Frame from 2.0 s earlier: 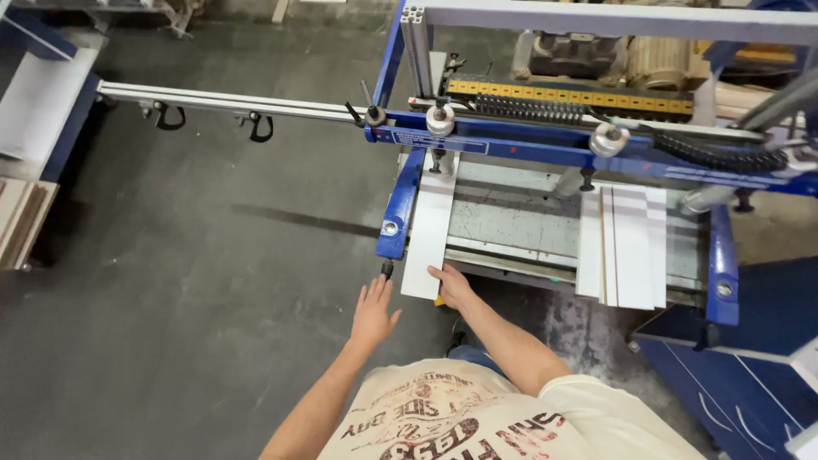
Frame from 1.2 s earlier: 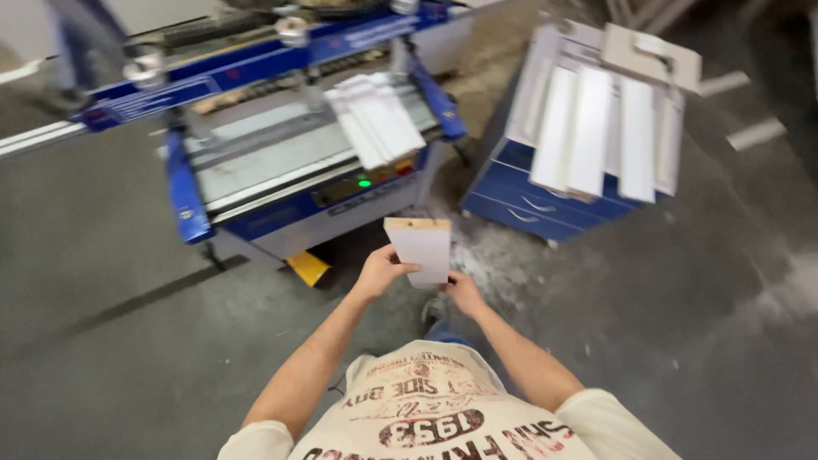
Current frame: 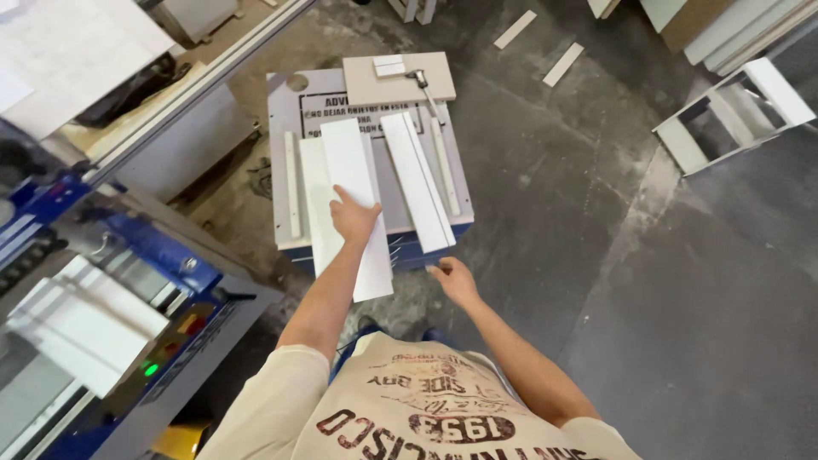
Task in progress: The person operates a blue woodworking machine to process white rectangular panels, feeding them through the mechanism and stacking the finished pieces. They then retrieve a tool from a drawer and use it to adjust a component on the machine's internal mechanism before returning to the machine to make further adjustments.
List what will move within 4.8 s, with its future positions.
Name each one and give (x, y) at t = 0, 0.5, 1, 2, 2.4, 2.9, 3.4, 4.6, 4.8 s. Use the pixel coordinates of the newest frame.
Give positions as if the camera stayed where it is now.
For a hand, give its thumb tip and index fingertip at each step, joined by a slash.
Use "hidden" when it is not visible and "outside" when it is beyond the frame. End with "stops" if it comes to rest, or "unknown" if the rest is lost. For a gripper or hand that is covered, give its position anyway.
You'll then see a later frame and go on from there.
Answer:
white rectangular panel: (357, 207) (358, 205) (363, 226) stops
white rectangular panel: (417, 180) (414, 182) (398, 183) outside outside outside outside outside outside
left hand: (378, 207)/(334, 188) (385, 206)/(336, 193) (384, 219)/(359, 220) outside outside outside outside outside outside
right hand: (429, 269)/(439, 262) (402, 208)/(427, 178) (410, 225)/(417, 183) outside outside outside outside outside outside

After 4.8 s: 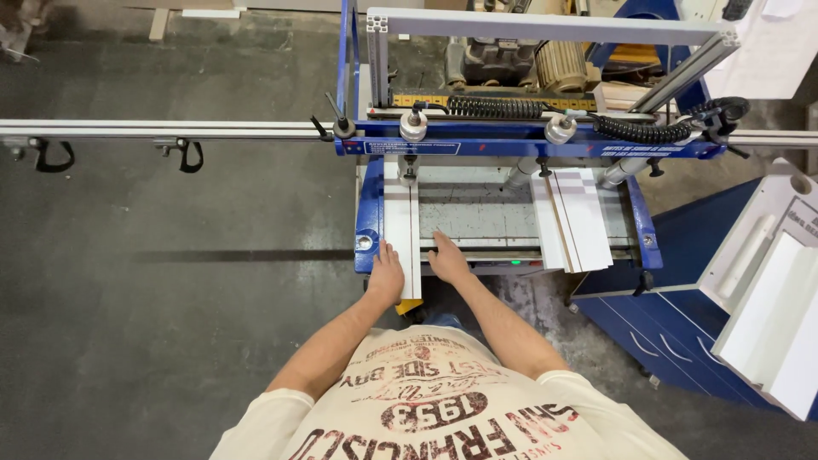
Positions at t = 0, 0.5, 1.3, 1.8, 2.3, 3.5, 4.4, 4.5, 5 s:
white rectangular panel: (401, 220) (403, 220) (403, 220) (400, 224) (406, 248) (446, 277) (404, 227) (402, 221) (400, 219)
left hand: (394, 303)/(393, 255) (395, 303)/(394, 253) (398, 305)/(395, 253) (397, 306)/(392, 259) (387, 282)/(379, 270) (437, 327)/(435, 330) (399, 302)/(381, 291) (395, 306)/(381, 286) (401, 301)/(396, 252)
right hand: (429, 250)/(434, 232) (432, 252)/(434, 233) (429, 258)/(433, 235) (401, 265)/(405, 264) (414, 298)/(418, 295) (452, 281)/(465, 257) (416, 230)/(430, 221) (409, 224)/(425, 214) (407, 223)/(422, 210)

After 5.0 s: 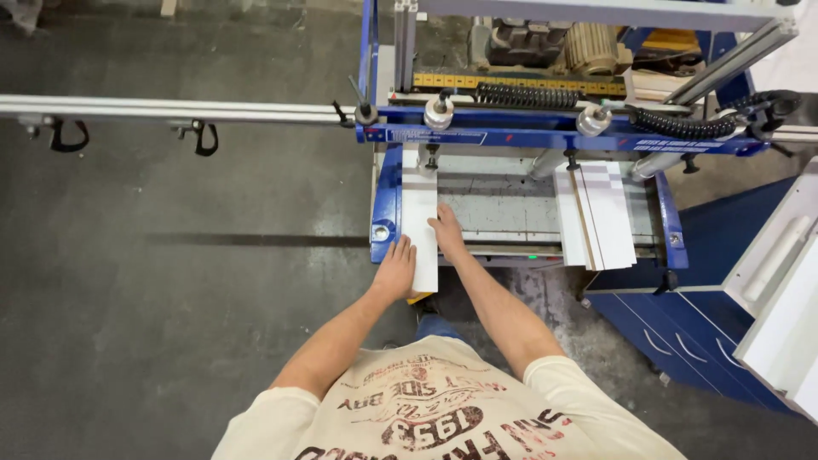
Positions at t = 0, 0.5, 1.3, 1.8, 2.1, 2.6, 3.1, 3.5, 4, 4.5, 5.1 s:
black clamp knob: (432, 164) (432, 164) (432, 164) (432, 164) (432, 164) (432, 164) (432, 164) (432, 164) (392, 217) (312, 249) (312, 249)
left hand: (417, 296)/(414, 246) (418, 297)/(413, 246) (416, 297)/(414, 246) (417, 297)/(414, 246) (417, 296)/(415, 246) (417, 297)/(415, 246) (417, 297)/(415, 246) (417, 300)/(415, 247) (420, 296)/(417, 246) (422, 296)/(415, 254) (357, 322)/(344, 312)
right hand: (427, 218)/(441, 204) (426, 219)/(440, 203) (424, 222)/(441, 206) (425, 222)/(441, 206) (425, 222)/(441, 206) (423, 224)/(440, 207) (430, 223)/(442, 206) (430, 201)/(446, 196) (393, 210)/(392, 215) (443, 204)/(440, 210) (441, 153)/(446, 170)

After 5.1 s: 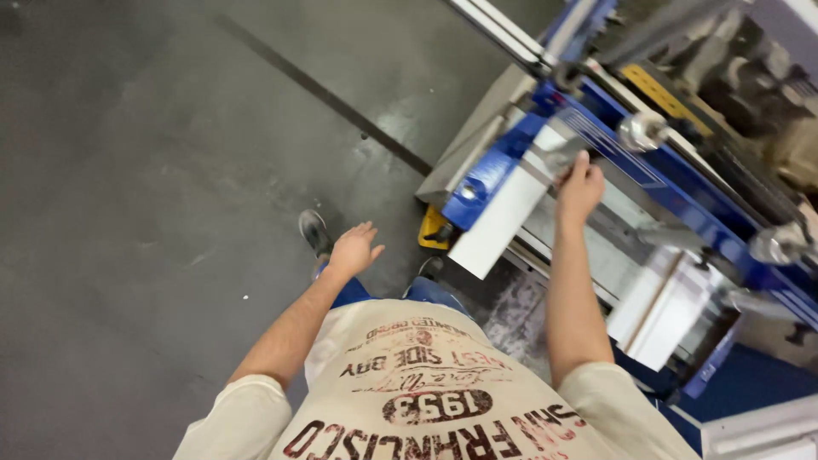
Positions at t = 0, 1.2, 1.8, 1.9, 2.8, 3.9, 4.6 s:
black clamp knob: (364, 135) (364, 135) (361, 143) (361, 143) (346, 159) (586, 180) (590, 173)
left hand: (383, 248)/(376, 230) (318, 164)/(318, 158) (312, 167)/(311, 164) (314, 166)/(314, 160) (347, 171)/(352, 174) (459, 210)/(455, 206) (458, 204)/(455, 201)
right hand: (582, 152)/(570, 171) (374, 152)/(379, 143) (371, 159)/(375, 153) (367, 160)/(372, 151) (343, 170)/(342, 163) (565, 172)/(585, 173) (581, 166)/(585, 178)

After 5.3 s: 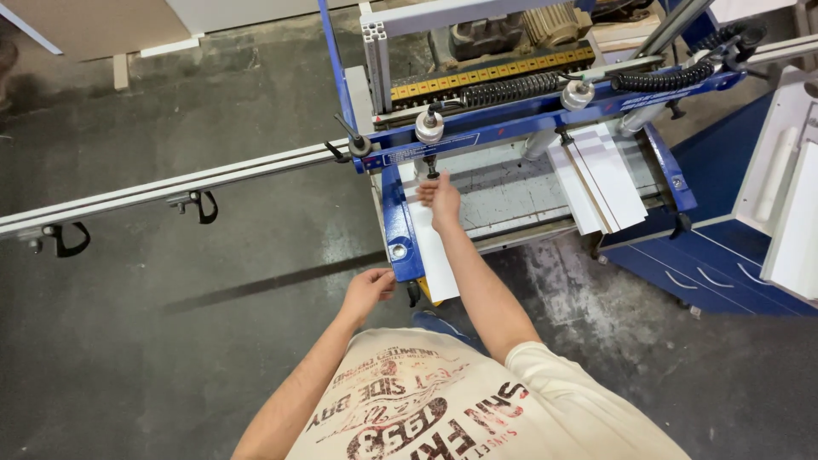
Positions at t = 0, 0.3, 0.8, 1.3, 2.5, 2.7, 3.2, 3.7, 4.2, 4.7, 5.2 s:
left hand: (394, 274)/(394, 273) (394, 272)/(395, 271) (396, 274)/(396, 273) (397, 277)/(396, 275) (406, 271)/(405, 270) (406, 275)/(405, 274) (407, 274)/(406, 272) (424, 289)/(419, 285) (436, 322)/(429, 313) (441, 306)/(436, 286) (450, 298)/(441, 265)
right hand: (445, 171)/(421, 185) (444, 168)/(422, 181) (444, 169)/(420, 184) (429, 174)/(440, 176) (392, 205)/(407, 194) (420, 174)/(435, 172) (426, 171)/(432, 183) (432, 181)/(436, 177) (449, 236)/(453, 223) (440, 228)/(451, 210) (443, 222)/(451, 206)

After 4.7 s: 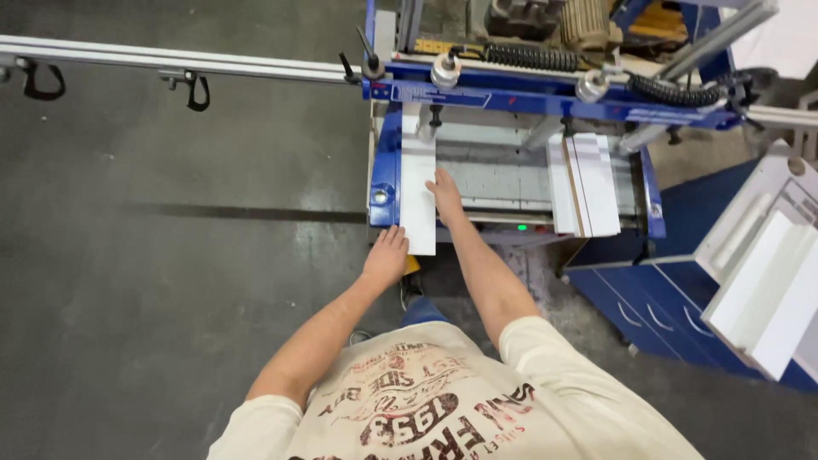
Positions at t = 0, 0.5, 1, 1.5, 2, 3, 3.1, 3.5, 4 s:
white rectangular panel: (418, 179) (418, 177) (419, 176) (419, 177) (422, 174) (422, 178) (422, 178) (423, 182) (431, 228)
left hand: (404, 260)/(405, 239) (414, 257)/(415, 223) (412, 257)/(416, 223) (404, 250)/(409, 236) (402, 260)/(405, 244) (395, 290)/(391, 266) (395, 289)/(390, 266) (387, 282)/(377, 266) (388, 300)/(381, 284)
right hand: (425, 181)/(441, 170) (430, 174)/(442, 165) (433, 181)/(443, 172) (451, 223)/(458, 213) (445, 235)/(452, 227) (437, 228)/(435, 230) (430, 230)/(430, 231) (423, 219)/(424, 224) (432, 273)/(433, 273)

